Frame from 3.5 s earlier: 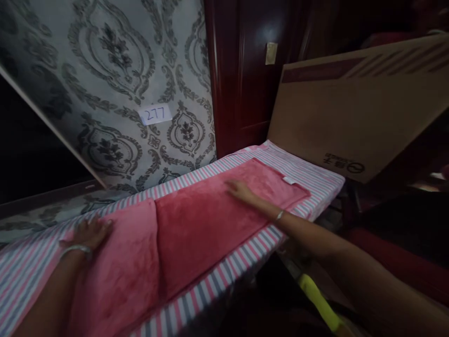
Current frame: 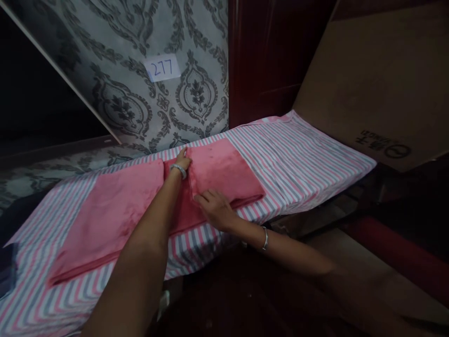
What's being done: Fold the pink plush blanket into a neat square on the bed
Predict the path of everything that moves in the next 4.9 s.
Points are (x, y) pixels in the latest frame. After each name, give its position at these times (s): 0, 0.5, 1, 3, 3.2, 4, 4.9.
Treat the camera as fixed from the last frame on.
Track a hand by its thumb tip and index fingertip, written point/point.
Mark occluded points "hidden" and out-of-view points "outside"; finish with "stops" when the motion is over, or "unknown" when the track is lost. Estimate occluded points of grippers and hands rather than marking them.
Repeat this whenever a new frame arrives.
right hand: (199, 205)/(196, 201) (199, 209)/(194, 206) (199, 210)/(192, 207) (257, 200)/(249, 179) (257, 200)/(249, 177) (256, 197)/(247, 181) (214, 157)/(218, 150)

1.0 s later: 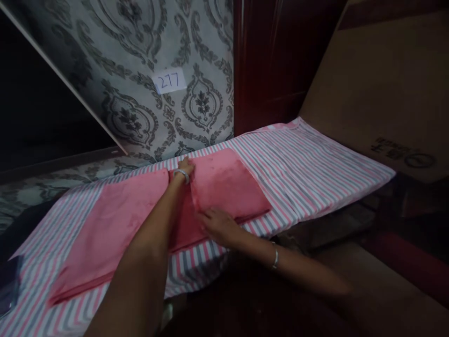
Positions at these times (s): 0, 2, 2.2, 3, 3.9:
left hand: (199, 163)/(195, 157) (193, 164)/(186, 160) (189, 167)/(186, 158) (212, 185)/(203, 175) (206, 169)/(196, 164)
right hand: (205, 224)/(197, 221) (265, 212)/(257, 190) (266, 212)/(257, 188) (265, 209)/(254, 192) (220, 166)/(223, 159)

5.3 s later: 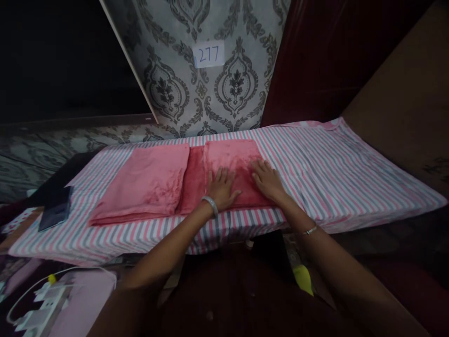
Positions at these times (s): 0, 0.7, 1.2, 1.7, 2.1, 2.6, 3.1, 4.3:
left hand: (238, 190)/(233, 172) (232, 192)/(228, 175) (225, 169)/(216, 159) (207, 144)/(204, 145) (206, 144)/(202, 144) (223, 150)/(215, 144) (231, 163)/(223, 149) (182, 203)/(174, 188)
right hand: (252, 173)/(249, 162) (253, 175)/(250, 164) (241, 163)/(242, 155) (233, 146)/(234, 142) (233, 148)/(234, 143) (233, 148)/(235, 143) (237, 145)/(238, 137) (263, 169)/(267, 165)

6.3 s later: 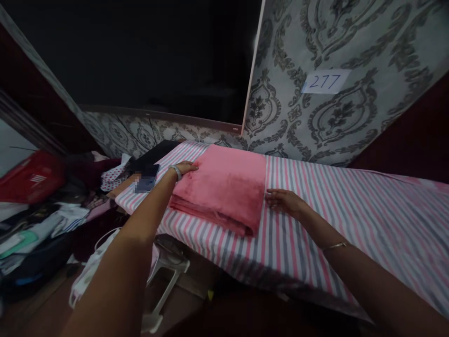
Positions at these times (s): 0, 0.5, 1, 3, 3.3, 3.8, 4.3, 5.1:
pink plush blanket: hidden (222, 182) (264, 171) (284, 210) (291, 202) (290, 196) (294, 199) (288, 200)
right hand: (268, 194)/(268, 190) (248, 194)/(249, 189) (307, 152)/(303, 141) (357, 224)/(350, 209) (376, 211)/(373, 187) (357, 216)/(350, 208) (360, 226)/(359, 210) (276, 202)/(270, 186)

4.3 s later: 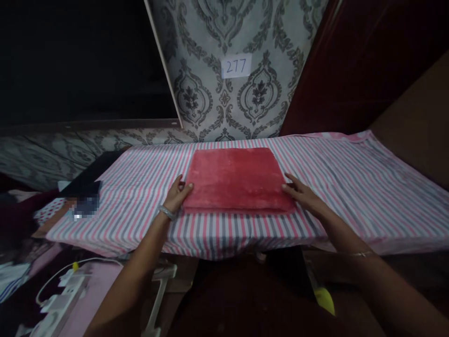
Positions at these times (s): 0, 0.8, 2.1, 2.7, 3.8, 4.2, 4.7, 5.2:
left hand: (194, 184)/(185, 174) (227, 216)/(231, 197) (225, 152)/(220, 152) (222, 154)/(220, 152) (207, 151)/(204, 154) (206, 152)/(203, 155) (215, 147)/(210, 144) (245, 159)/(243, 152)
right hand: (279, 184)/(281, 172) (223, 185)/(216, 173) (240, 147)/(241, 153) (240, 150)/(241, 155) (251, 149)/(254, 152) (251, 150)/(254, 153) (253, 143)/(251, 141) (247, 149)/(243, 147)

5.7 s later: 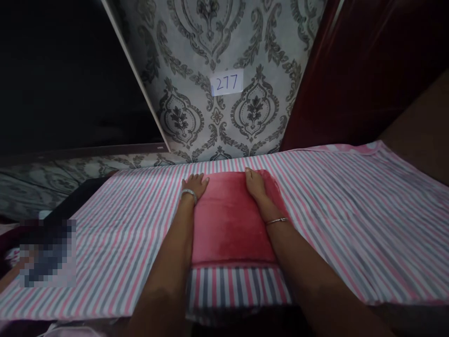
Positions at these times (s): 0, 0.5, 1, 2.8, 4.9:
pink plush blanket: (232, 215) (232, 215) (232, 215) (232, 215) (247, 232)
left hand: (209, 178)/(205, 175) (229, 185)/(224, 173) (244, 217)/(238, 199) unknown
right hand: (249, 170)/(243, 171) (259, 162)/(254, 156) (256, 190)/(249, 181) (249, 174)/(246, 174) (288, 166)/(286, 169)

